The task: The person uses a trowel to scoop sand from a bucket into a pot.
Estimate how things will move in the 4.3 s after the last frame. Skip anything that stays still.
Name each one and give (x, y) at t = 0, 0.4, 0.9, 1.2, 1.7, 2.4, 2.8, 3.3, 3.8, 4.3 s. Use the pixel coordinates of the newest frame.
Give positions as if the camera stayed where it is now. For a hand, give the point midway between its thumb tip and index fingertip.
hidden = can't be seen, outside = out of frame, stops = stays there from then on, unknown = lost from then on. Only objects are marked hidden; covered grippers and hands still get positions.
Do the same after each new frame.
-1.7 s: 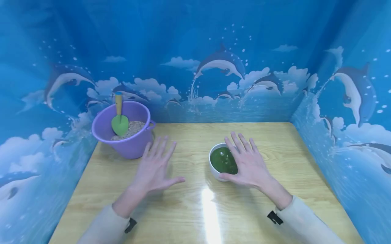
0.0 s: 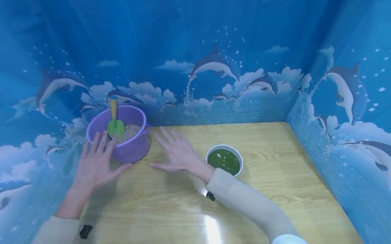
purple plastic bucket: (120, 134) (120, 134) (120, 134) (119, 134) (119, 134) (121, 135) (125, 136) (128, 137) (131, 137) (135, 137)
green toy trowel with yellow handle: (115, 123) (115, 123) (115, 123) (115, 123) (115, 123) (116, 123) (119, 124) (122, 125) (126, 126) (129, 126)
left hand: (122, 149) (113, 144) (106, 141) unknown
right hand: (152, 149) (137, 145) (128, 141) (129, 139) (131, 140) (134, 140) (138, 141) (142, 142) (146, 143) (150, 143)

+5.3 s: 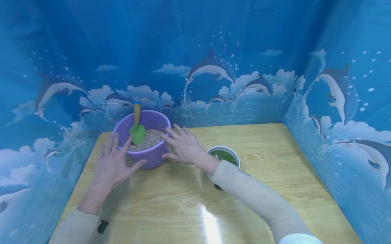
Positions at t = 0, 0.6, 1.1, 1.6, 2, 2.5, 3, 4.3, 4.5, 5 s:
purple plastic bucket: (144, 139) (150, 139) (155, 138) (161, 138) (166, 137) (171, 138) (174, 137) stops
green toy trowel with yellow handle: (137, 127) (142, 128) (146, 127) (151, 127) (155, 126) (158, 126) (162, 127) (166, 126) stops
left hand: (137, 148) (144, 148) (151, 149) unknown
right hand: (160, 145) (166, 144) (173, 143) unknown

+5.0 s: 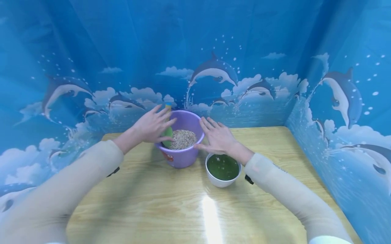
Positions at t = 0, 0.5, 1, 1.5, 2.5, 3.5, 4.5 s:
left hand: (174, 130) (175, 125) (173, 127) (173, 127) (166, 123) (164, 117) (167, 119)

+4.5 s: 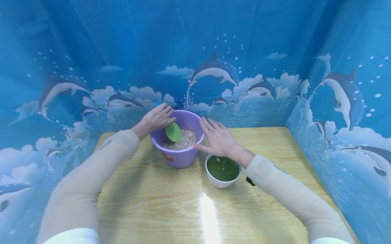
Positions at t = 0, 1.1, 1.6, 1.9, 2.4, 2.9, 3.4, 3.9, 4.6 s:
green toy trowel with yellow handle: (171, 127) (175, 132) (175, 133) (176, 135) (180, 138) (180, 137) (180, 135) (177, 133) (175, 131)
left hand: (167, 119) (172, 126) (173, 127) (174, 129) (177, 132) (177, 132) (175, 130) (173, 129) (169, 127)

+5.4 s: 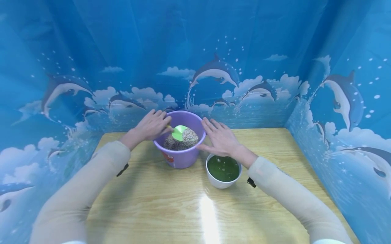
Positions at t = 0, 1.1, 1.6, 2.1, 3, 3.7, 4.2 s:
green toy trowel with yellow handle: (176, 131) (179, 132) (186, 135) (192, 139) (205, 145) (209, 147) (212, 150)
left hand: (169, 128) (171, 128) (177, 132) (185, 135) (199, 141) (205, 141) (209, 145)
right hand: (198, 133) (219, 147) (223, 157) (226, 162) stops

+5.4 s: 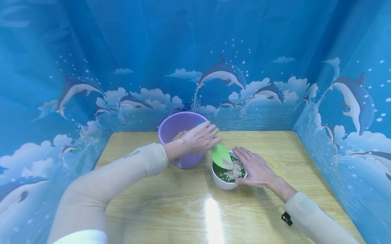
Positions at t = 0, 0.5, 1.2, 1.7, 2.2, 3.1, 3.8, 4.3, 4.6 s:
green toy trowel with yellow handle: (218, 150) (216, 149) (210, 148) (207, 146) (204, 144) (189, 131) (181, 127) stops
left hand: (215, 143) (212, 140) (209, 139) (202, 141) (196, 140) (179, 128) (171, 124) stops
right hand: (232, 165) (233, 165) (233, 166) (234, 165) (233, 163) (219, 144) (205, 132) (202, 129) (202, 129)

